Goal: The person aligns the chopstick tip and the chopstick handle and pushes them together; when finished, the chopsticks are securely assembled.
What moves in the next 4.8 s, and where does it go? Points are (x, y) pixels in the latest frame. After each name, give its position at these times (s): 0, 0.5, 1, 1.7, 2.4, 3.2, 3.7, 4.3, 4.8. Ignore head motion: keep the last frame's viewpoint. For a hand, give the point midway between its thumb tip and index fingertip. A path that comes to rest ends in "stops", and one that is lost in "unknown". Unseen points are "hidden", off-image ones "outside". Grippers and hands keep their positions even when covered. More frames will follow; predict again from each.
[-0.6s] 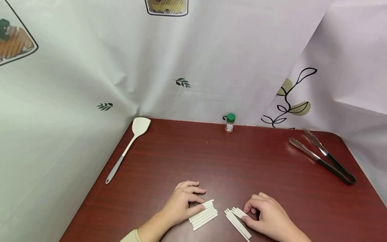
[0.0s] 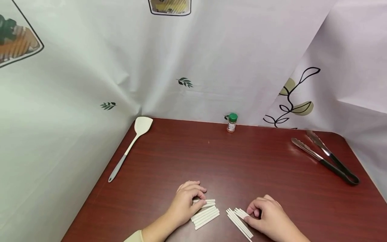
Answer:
white chopstick handle: (204, 201) (204, 199) (199, 187) (210, 176) (218, 186) (219, 186) (219, 189) (219, 191) (219, 187)
white chopstick tip: (244, 213) (248, 216) (265, 198) (241, 176) (237, 187) (239, 188) (239, 190) (238, 192) (238, 185)
left hand: (202, 205) (202, 202) (197, 190) (211, 177) (218, 189) (218, 190) (219, 192) (219, 195) (217, 190)
right hand: (246, 221) (248, 223) (259, 196) (235, 174) (227, 189) (227, 191) (227, 193) (226, 196) (229, 188)

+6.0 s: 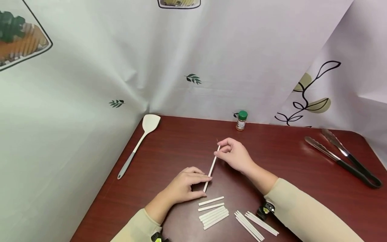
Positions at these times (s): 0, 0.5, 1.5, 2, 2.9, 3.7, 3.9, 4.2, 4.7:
white chopstick handle: (207, 183) (198, 178) (189, 168) (189, 168) hidden (190, 168) stops
white chopstick tip: (215, 159) (201, 155) (193, 149) stops
white chopstick handle: (211, 201) (211, 201) (211, 201) (211, 201) (211, 201) (221, 206) (222, 206) (223, 207) (223, 211)
white chopstick tip: (263, 222) (263, 222) (263, 222) (263, 222) (263, 222) (263, 222) (263, 222) (252, 215) (254, 215)
left hand: (207, 189) (197, 183) (188, 172) (187, 172) (198, 178) (217, 204) (217, 204) (216, 208) (216, 208)
right hand: (214, 151) (198, 150) (189, 145) (189, 145) (213, 167) (252, 207) (251, 213) (249, 218) (248, 221)

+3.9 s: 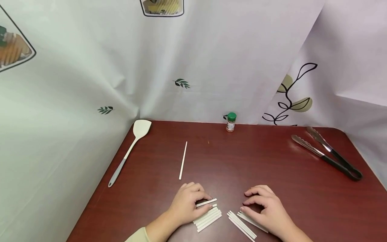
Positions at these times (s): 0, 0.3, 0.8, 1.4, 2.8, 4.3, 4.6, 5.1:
white chopstick handle: (206, 202) (207, 204) (206, 206) (205, 207) (217, 208) (222, 214) stops
white chopstick tip: (253, 220) (243, 213) (245, 214) (247, 216) (246, 210) (241, 217) stops
left hand: (209, 205) (209, 209) (208, 209) (206, 211) (220, 212) (225, 220) stops
right hand: (242, 212) (240, 217) (239, 220) (241, 220) (237, 213) (234, 220) (233, 218) (232, 221)

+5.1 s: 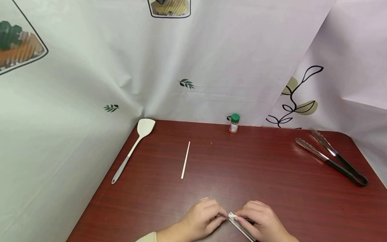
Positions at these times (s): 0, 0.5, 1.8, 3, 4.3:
white chopstick handle: (223, 215) (223, 217) (217, 203) (218, 211) (195, 181)
white chopstick tip: (244, 218) (243, 219) (247, 198) (223, 181) (199, 160)
left hand: (225, 221) (224, 223) (218, 207) (219, 219) (195, 188)
right hand: (233, 222) (233, 223) (251, 200) (222, 175) (196, 157)

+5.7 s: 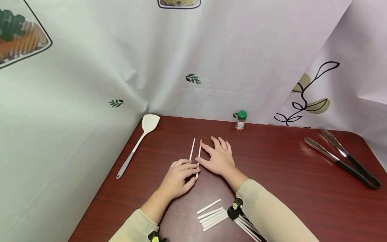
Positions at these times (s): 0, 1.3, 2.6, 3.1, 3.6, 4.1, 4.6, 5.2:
white chopstick handle: (209, 206) (209, 206) (214, 206) (215, 208) (217, 209) (217, 211) (218, 212) (218, 202)
white chopstick tip: (258, 220) (258, 220) (258, 220) (258, 220) (258, 220) (257, 228) (261, 222) (262, 213)
left hand: (196, 176) (197, 175) (220, 207) (221, 209) (222, 213) (221, 217) (221, 216) (222, 205)
right hand: (196, 151) (204, 144) (244, 213) (242, 226) (246, 224) (247, 233) (247, 227) (248, 213)

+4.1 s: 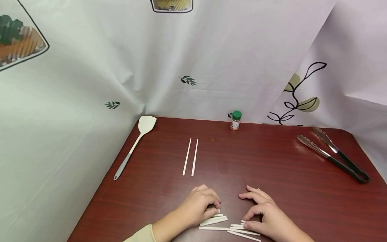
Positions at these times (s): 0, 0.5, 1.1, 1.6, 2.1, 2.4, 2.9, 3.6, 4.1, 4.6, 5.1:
white chopstick handle: (212, 208) (213, 207) (213, 198) (220, 206) (225, 211) (227, 214) (227, 214) (227, 214) (228, 215) (220, 204) (223, 204)
white chopstick tip: (250, 222) (254, 216) (255, 208) (250, 210) (246, 213) (248, 216) (248, 217) (248, 217) (248, 217) (244, 201) (241, 184)
left hand: (217, 214) (217, 213) (217, 202) (223, 210) (227, 216) (229, 219) (228, 219) (227, 220) (228, 222) (219, 209) (220, 216)
right hand: (242, 229) (242, 223) (243, 210) (240, 212) (237, 218) (237, 221) (238, 221) (236, 220) (236, 221) (242, 208) (243, 180)

